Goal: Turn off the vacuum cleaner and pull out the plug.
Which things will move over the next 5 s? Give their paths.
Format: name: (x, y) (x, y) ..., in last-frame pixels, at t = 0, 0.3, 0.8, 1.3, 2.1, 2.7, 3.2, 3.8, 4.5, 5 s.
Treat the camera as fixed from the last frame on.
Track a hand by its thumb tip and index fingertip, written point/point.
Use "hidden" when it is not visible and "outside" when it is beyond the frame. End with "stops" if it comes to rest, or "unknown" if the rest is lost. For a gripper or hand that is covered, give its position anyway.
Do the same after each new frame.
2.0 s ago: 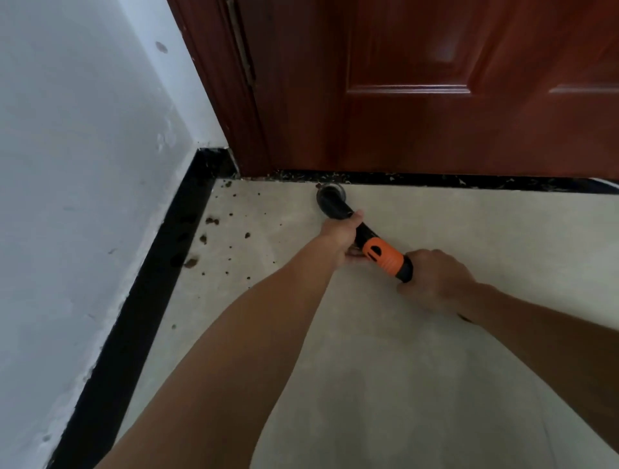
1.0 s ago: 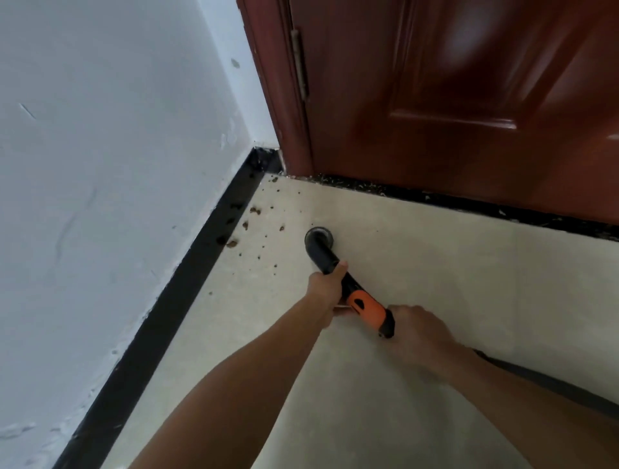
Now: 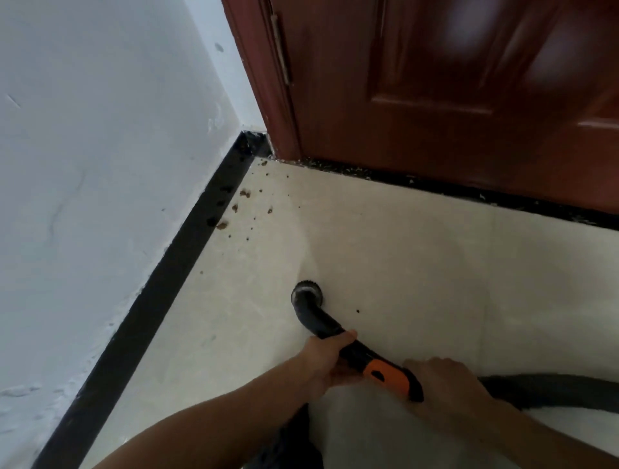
vacuum hose with black and orange handle: (387, 377) (473, 421) (380, 359) (322, 267) (312, 210) (297, 201) (343, 219) (300, 219) (298, 228) (321, 286)
left hand: (361, 339)/(356, 350) (433, 381)/(434, 403) (353, 322)/(351, 338) (309, 228)/(306, 245) (297, 184)/(295, 195) (284, 174)/(283, 187) (331, 187)/(324, 197) (284, 192)/(281, 205) (282, 202)/(279, 213) (296, 261)/(294, 267)
right hand: (396, 387)/(398, 372) (486, 440)/(469, 402) (401, 380)/(401, 367) (334, 288)/(338, 280) (325, 232)/(328, 226) (311, 220)/(312, 215) (354, 244)/(356, 240) (312, 242)/(316, 239) (311, 249)/(315, 242) (334, 301)/(337, 298)

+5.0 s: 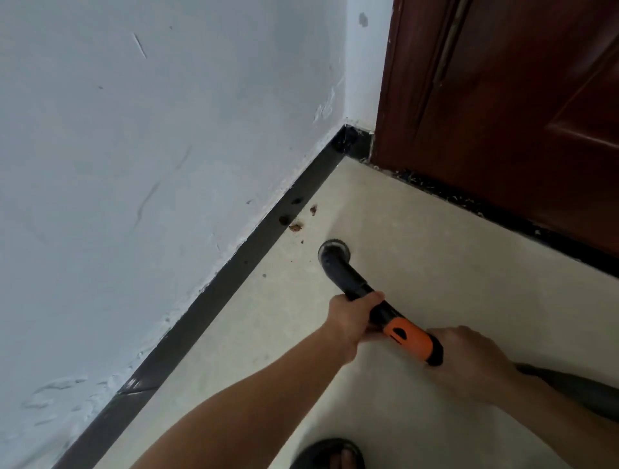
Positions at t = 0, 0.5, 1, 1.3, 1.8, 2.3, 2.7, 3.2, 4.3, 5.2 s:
vacuum hose with black and orange handle: (408, 337) (376, 321) (350, 300) (369, 261) (313, 383) (389, 339) (382, 226) (455, 271) (466, 276) (277, 429)
left hand: (384, 299)/(376, 303) (356, 280)/(345, 285) (333, 257)/(329, 268) (356, 221)/(345, 231) (285, 343)/(284, 351) (368, 289)/(362, 300) (373, 190)/(366, 205) (455, 230)/(440, 241) (465, 239)/(446, 247) (253, 399)/(251, 406)
right hand: (422, 361)/(424, 357) (392, 348)/(398, 348) (365, 324)/(371, 316) (383, 289)/(390, 286) (337, 396)/(340, 383) (398, 359)/(408, 357) (385, 247)/(396, 246) (457, 302)/(462, 297) (472, 309)/(475, 301) (319, 456)/(317, 446)

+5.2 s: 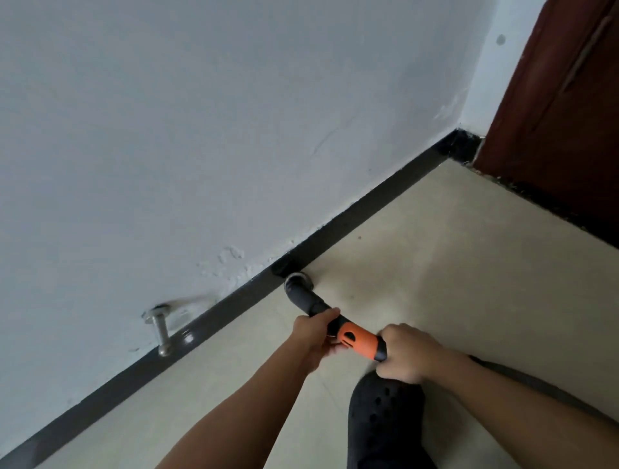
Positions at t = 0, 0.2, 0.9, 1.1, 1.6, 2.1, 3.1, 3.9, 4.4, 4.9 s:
vacuum hose with black and orange handle: (358, 340) (307, 373) (414, 288) (392, 342) (432, 356) outside hidden hidden hidden hidden
left hand: (343, 314)/(336, 324) (290, 349)/(288, 360) (405, 258)/(394, 268) (384, 306)/(373, 316) (421, 316)/(412, 330) (519, 430)/(482, 432) unknown
right hand: (391, 366)/(390, 359) (340, 394)/(336, 385) (431, 320)/(438, 318) (410, 380)/(418, 378) (453, 401)/(460, 394) outside unknown

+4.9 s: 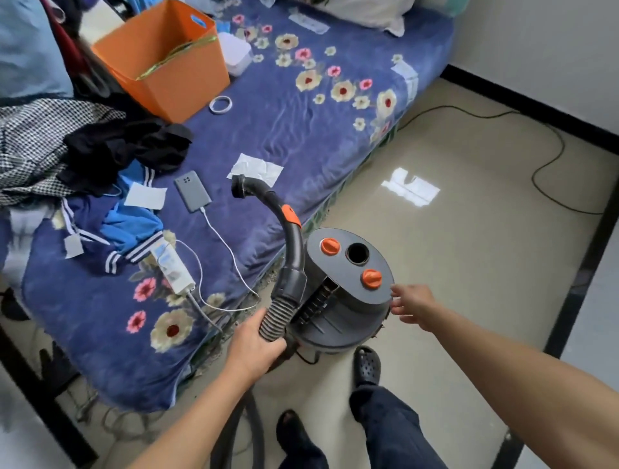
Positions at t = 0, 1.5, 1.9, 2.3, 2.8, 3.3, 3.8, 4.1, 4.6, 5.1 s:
vacuum hose with black and orange handle: (291, 218) (278, 211) (278, 213) (271, 200) (197, 187) outside outside (271, 373) (299, 364) (341, 391)
left hand: (282, 340)/(279, 327) (295, 320)/(283, 320) (290, 323)/(281, 323) (292, 305)/(282, 305) (310, 219)/(291, 219) (220, 323)/(211, 343) (232, 369)/(240, 374) (262, 331)/(250, 329) (236, 327)/(226, 331) (226, 339)/(226, 359)
right hand: (393, 289)/(391, 298) (330, 239)/(330, 246) (330, 249)/(329, 245) (345, 259)/(346, 262) (324, 427)/(330, 378) (416, 358)/(431, 349) (400, 250)/(394, 223) (357, 195)/(352, 179) (284, 237)/(279, 226) (284, 341)/(292, 338)

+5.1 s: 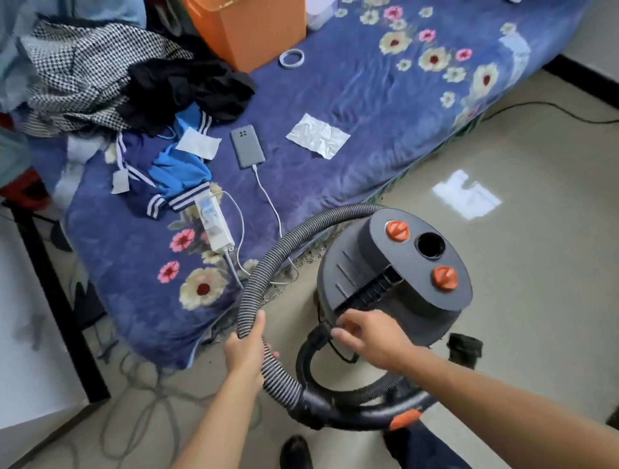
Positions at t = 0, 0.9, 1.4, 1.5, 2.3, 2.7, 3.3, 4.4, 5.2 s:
vacuum hose with black and orange handle: (404, 416) (527, 464) (522, 334) (512, 330) (480, 313) (472, 316) (467, 345) stops
left hand: (263, 313)/(258, 335) (321, 307)/(309, 317) (344, 322)/(341, 330) (347, 314)/(343, 320) (354, 299)/(354, 305) (385, 274)/(373, 251) (604, 268)/(583, 266) outside outside
right hand: (332, 332)/(339, 329) (393, 464)/(421, 450) (462, 387)/(465, 355) (457, 379)/(461, 347) (454, 350)/(458, 322) (457, 325)/(460, 323) outside outside outside

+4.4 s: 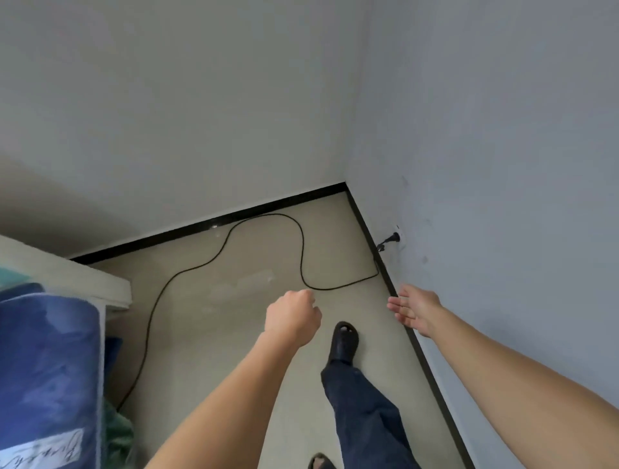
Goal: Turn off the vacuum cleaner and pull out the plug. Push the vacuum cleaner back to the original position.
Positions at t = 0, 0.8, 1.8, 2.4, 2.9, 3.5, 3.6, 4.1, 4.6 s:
black power plug with cord: (394, 238) (393, 235) (394, 234) (364, 253) (330, 241) (330, 241) (330, 241) hidden hidden
left hand: (314, 304)/(309, 300) (323, 253)/(322, 254) (311, 245)/(312, 248) (330, 232)/(331, 234) (293, 245)/(293, 247) (201, 300)/(205, 301) (165, 354)/(172, 351) outside unknown
right hand: (401, 288)/(396, 296) (392, 236)/(385, 239) (393, 239)/(383, 238) (358, 253)/(353, 253) (356, 252)/(360, 251) (263, 257)/(263, 253) (236, 283)/(234, 278) outside outside

